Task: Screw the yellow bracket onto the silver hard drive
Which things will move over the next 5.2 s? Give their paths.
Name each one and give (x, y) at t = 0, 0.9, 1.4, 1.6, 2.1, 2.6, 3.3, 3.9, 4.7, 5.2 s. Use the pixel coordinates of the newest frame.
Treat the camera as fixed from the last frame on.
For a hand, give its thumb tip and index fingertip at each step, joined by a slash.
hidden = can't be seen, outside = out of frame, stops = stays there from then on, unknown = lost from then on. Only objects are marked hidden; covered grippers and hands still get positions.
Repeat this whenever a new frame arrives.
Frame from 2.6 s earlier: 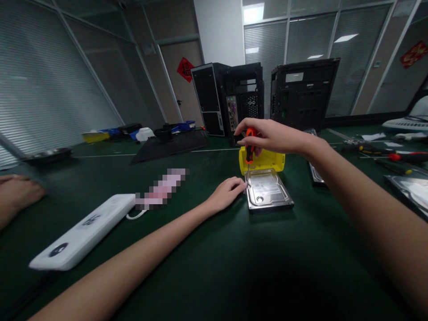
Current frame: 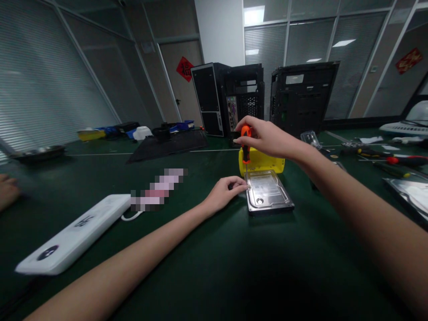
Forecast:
left hand: (249, 186)/(249, 188) (250, 187)/(249, 189) (252, 192)/(249, 183) (254, 200)/(253, 180) (254, 203)/(255, 181) stops
right hand: (239, 142)/(239, 135) (236, 143)/(238, 137) (237, 132)/(236, 140) (236, 137)/(234, 133) (244, 130)/(233, 130) (245, 130)/(243, 140) (234, 139)/(236, 140) (239, 132)/(236, 138) (244, 129)/(240, 141) (241, 138)/(239, 138)

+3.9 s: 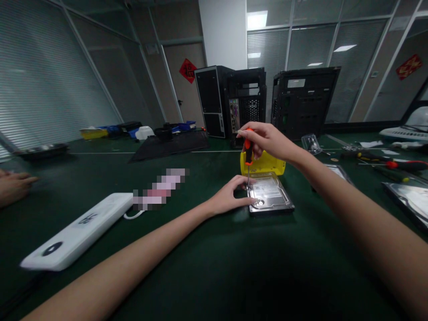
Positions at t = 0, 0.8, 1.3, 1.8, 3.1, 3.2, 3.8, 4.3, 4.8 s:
orange and black screwdriver: (249, 156) (251, 157) (252, 157) (252, 158) (255, 156) (256, 156) (255, 158) (252, 158) (275, 135)
right hand: (242, 134)/(239, 140) (247, 132)/(242, 142) (244, 140)/(242, 140) (246, 140)/(238, 139) (248, 138)/(245, 142) (252, 135)/(249, 143) (249, 140)/(248, 143) (248, 138)/(248, 141) (274, 115)/(281, 125)

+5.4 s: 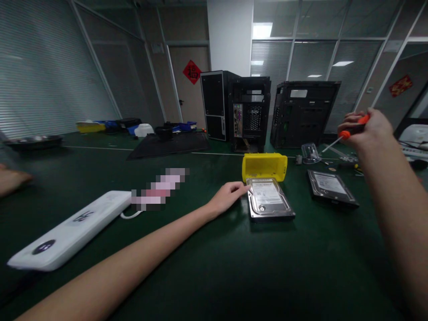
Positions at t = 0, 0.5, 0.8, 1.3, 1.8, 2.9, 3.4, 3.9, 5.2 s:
orange and black screwdriver: (348, 132) (286, 176) (290, 179) (279, 175) (282, 176) (310, 199) (318, 211) stops
left hand: (249, 185)/(242, 198) (251, 190)/(248, 197) stops
right hand: (366, 107)/(352, 109) (266, 173)/(264, 171) (262, 172)/(262, 172) (263, 173)/(264, 171) (265, 174)/(267, 171) (283, 191)/(282, 194) (285, 193)/(287, 199) (283, 193)/(287, 199) (285, 192)/(283, 193)

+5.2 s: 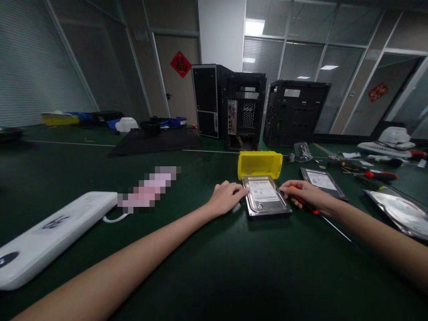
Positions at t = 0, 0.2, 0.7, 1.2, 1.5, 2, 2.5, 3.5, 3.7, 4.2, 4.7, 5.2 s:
orange and black screwdriver: (312, 210) (311, 209) (311, 209) (312, 209) (311, 209) (311, 208) (309, 209) (292, 147) (288, 153) (290, 155) (286, 157) (290, 158)
right hand: (283, 190)/(280, 191) (282, 189)/(280, 192) (281, 190)/(282, 193) (282, 190)/(280, 193) (281, 190)/(278, 193) (282, 190)/(278, 191) (281, 189)/(278, 191) (292, 134)/(291, 116) (285, 143)/(281, 130) (289, 144)/(289, 132) (285, 143)/(282, 136) (286, 148)/(287, 146)

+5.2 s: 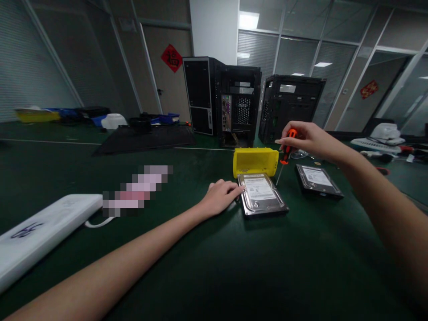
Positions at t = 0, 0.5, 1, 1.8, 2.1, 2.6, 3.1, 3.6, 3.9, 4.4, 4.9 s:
right hand: (282, 146)/(282, 143) (284, 144)/(282, 145) (283, 142)/(284, 149) (272, 140)/(275, 146) (277, 140)/(280, 148) (281, 142)/(271, 140) (278, 137)/(279, 145) (279, 139)/(275, 142) (277, 141)/(282, 148) (279, 133)/(280, 145) (270, 134)/(273, 146)

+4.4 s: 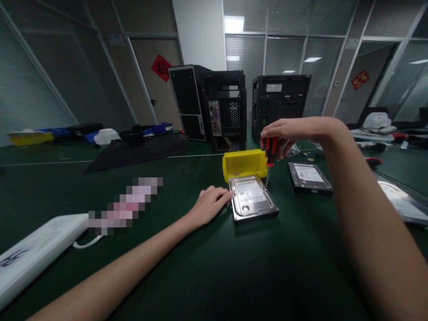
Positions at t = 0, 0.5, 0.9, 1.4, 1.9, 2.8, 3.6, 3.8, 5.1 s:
right hand: (261, 137)/(263, 149) (252, 138)/(258, 150) (256, 144)/(253, 152) (259, 142)/(264, 151) (255, 140)/(256, 149) (258, 142)/(255, 148) (263, 140)/(259, 145) stops

